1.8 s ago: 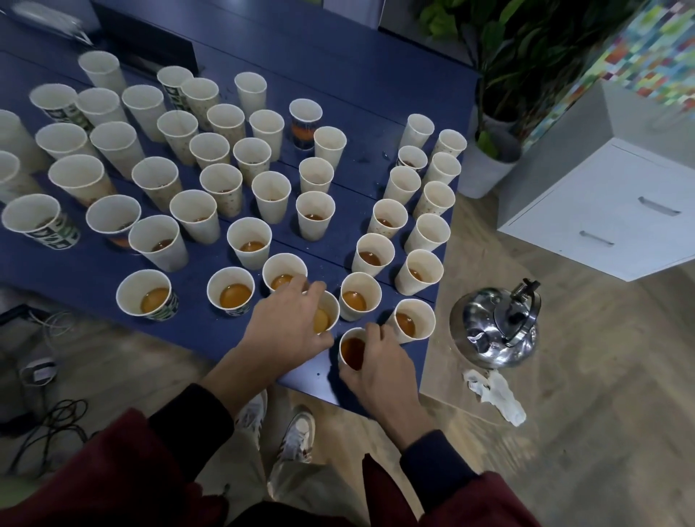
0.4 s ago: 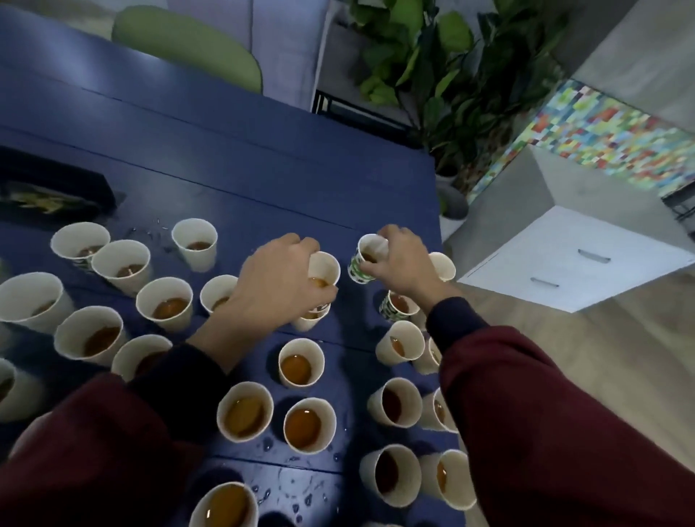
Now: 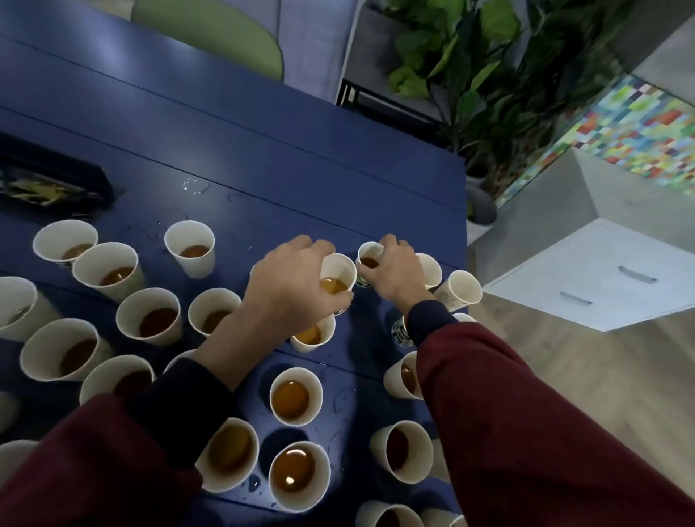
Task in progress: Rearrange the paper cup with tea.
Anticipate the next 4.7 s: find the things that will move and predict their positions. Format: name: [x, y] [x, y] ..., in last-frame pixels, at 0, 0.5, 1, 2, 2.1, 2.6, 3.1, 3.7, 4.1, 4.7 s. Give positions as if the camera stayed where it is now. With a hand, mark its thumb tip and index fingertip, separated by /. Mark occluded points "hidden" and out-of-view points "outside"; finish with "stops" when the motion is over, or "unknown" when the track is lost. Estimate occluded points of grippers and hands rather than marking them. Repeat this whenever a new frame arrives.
green-patterned paper cup: [336, 277] [344, 279] [342, 279] [374, 311] [371, 307] [367, 306] [365, 307] stops
white paper cup with tea: [312, 334] [312, 334] [312, 334] [312, 334] [312, 334] [317, 322] [323, 316] [360, 352] stops
white paper cup with tea: [295, 397] [295, 397] [295, 397] [295, 397] [295, 397] [295, 397] [295, 397] [295, 397] [304, 393] [307, 384]
left hand: [354, 285]/[329, 252] [359, 294]/[338, 260] [355, 296]/[333, 263] [330, 338]/[327, 290] [333, 342]/[329, 286] [325, 336]/[320, 292] [330, 335]/[320, 300] [334, 374]/[320, 332] [323, 408]/[305, 364] [316, 397]/[308, 356]
right hand: [357, 264]/[383, 251] [359, 264]/[382, 248] [368, 276]/[385, 231] [360, 320]/[386, 293] [358, 317]/[385, 291] [353, 315]/[382, 289] [355, 330]/[385, 283] [340, 362]/[372, 341] [334, 364]/[370, 349] [347, 306]/[387, 291]

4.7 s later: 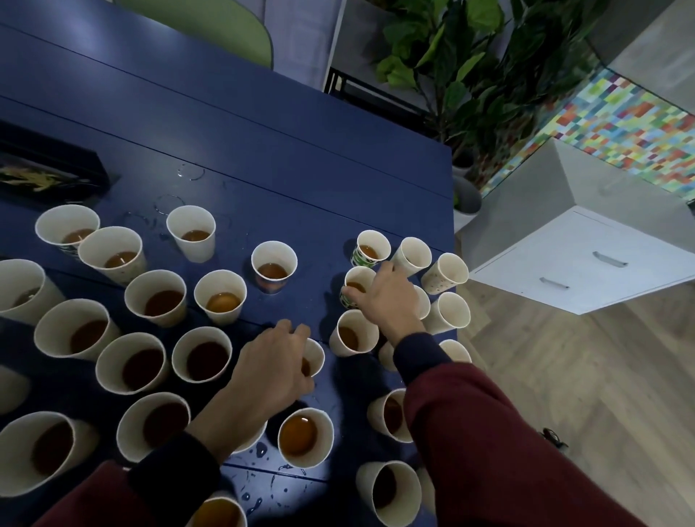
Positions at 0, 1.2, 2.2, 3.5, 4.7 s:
white paper cup with tea: [308, 359] [320, 353] [455, 468] [343, 396] [345, 395]
white paper cup with tea: [305, 437] [305, 437] [305, 437] [311, 445] [358, 513]
left hand: [318, 369]/[309, 332] [331, 370]/[321, 334] [341, 331]/[346, 337] [316, 463]/[316, 404] [383, 526]/[379, 463]
right hand: [345, 286]/[382, 272] [319, 417]/[350, 345] [425, 483]/[477, 458] [324, 423]/[358, 378] outside/[363, 463]

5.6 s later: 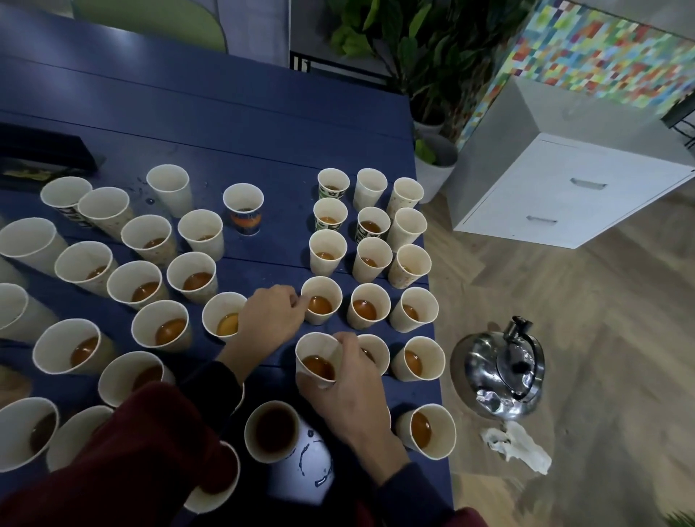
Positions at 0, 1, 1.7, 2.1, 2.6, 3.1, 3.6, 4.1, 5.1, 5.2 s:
white paper cup with tea: [319, 360] [305, 361] [307, 374] [307, 374] [313, 363] [316, 352] stops
white paper cup with tea: [273, 431] [275, 431] [287, 430] [303, 438] [307, 423] [306, 423] [304, 421] [306, 426] stops
left hand: [303, 291]/[294, 311] [293, 436]/[279, 401] [286, 448]/[293, 395] [311, 409]/[301, 373] [294, 371]/[298, 364] [297, 348]/[295, 352] [295, 351]/[292, 348] [248, 356]/[243, 357] [196, 288]/[191, 290] [194, 270]/[190, 266]
right hand: [298, 368]/[326, 346] [302, 376]/[321, 336] [295, 467]/[310, 418] [306, 460]/[325, 444] [282, 462]/[313, 437] [293, 455]/[314, 435] [286, 455]/[311, 436] [269, 480]/[284, 510] [238, 303]/[256, 301] [237, 276]/[252, 274]

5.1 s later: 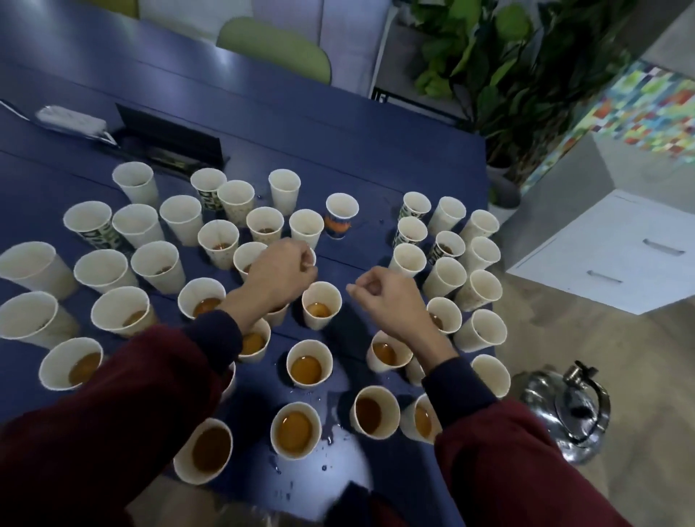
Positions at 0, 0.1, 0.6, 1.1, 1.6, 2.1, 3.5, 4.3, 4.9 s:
blue and orange paper cup: [340, 215] [340, 215] [340, 215] [334, 209] [350, 203] [372, 185] [383, 178] stops
white paper cup with tea: [306, 228] [306, 228] [306, 228] [314, 220] [330, 213] [334, 217] [351, 196] [371, 216] [372, 218]
left hand: [312, 268]/[308, 269] [311, 253]/[307, 250] [328, 242]/[314, 206] [316, 230]/[312, 211] [333, 224]/[330, 205] [340, 228]/[335, 205] [359, 204]/[348, 182] [327, 239]/[322, 220] [319, 265]/[314, 241]
right hand: [348, 285]/[358, 287] [348, 263]/[358, 265] [333, 215]/[348, 186] [332, 217]/[330, 192] [343, 211]/[349, 190] [367, 188]/[375, 169] [341, 221]/[351, 191] [361, 222]/[379, 209] [366, 225]/[384, 215]

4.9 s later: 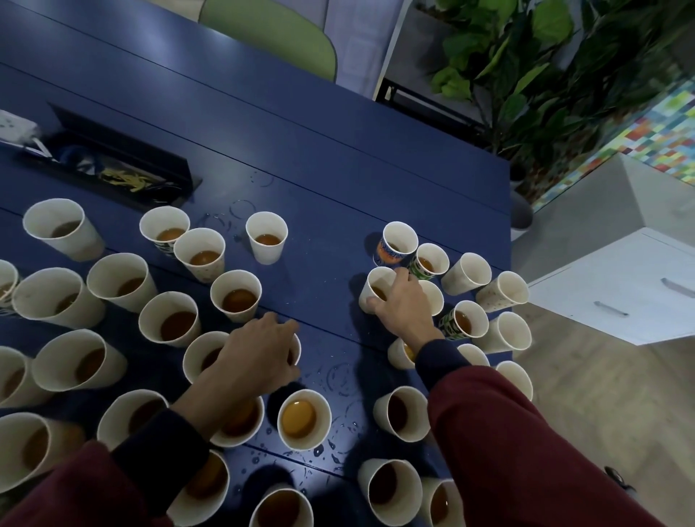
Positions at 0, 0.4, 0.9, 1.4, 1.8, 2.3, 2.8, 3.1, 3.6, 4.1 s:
white paper cup with tea: [286, 351] [299, 332] [310, 329] [311, 326] [311, 328] [311, 328] [324, 326] [335, 343] [367, 331] [366, 332]
left hand: [305, 361]/[301, 323] [315, 341]/[310, 304] [325, 339]/[321, 302] [328, 337]/[322, 296] [329, 339]/[323, 297] [326, 342]/[320, 291] [342, 340]/[320, 300] [353, 348]/[335, 297] [325, 444]/[328, 374] [320, 432]/[321, 381]
right hand: [369, 297]/[393, 282] [384, 247]/[413, 238] [385, 252]/[402, 222] [373, 246]/[403, 229] [374, 295]/[383, 264] [363, 283]/[390, 256] [308, 368]/[333, 308] [310, 366]/[343, 311] [349, 344]/[380, 320] [350, 339]/[383, 323]

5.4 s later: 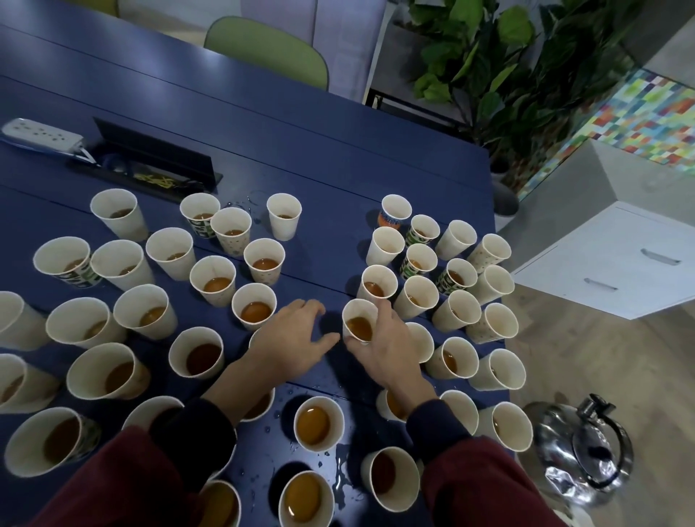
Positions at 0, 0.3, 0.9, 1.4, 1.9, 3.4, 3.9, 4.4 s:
white paper cup with tea: [318, 424] [318, 424] [318, 424] [318, 424] [318, 424] [314, 410] [348, 372] [351, 376]
white paper cup with tea: [258, 339] [267, 341] [283, 344] [283, 345] [283, 345] [281, 348] [284, 351] [289, 349]
left hand: [339, 330]/[324, 306] [314, 322]/[301, 305] [294, 328]/[280, 313] [294, 326]/[280, 309] [292, 330]/[278, 310] [291, 356]/[281, 319] [294, 362]/[285, 328] [297, 363]/[291, 326]
right hand: [344, 335]/[369, 306] [347, 340]/[372, 319] [367, 285]/[387, 262] [366, 282]/[388, 274] [345, 296]/[373, 265] [297, 427]/[314, 393] [330, 387]/[355, 355] [340, 400]/[341, 352]

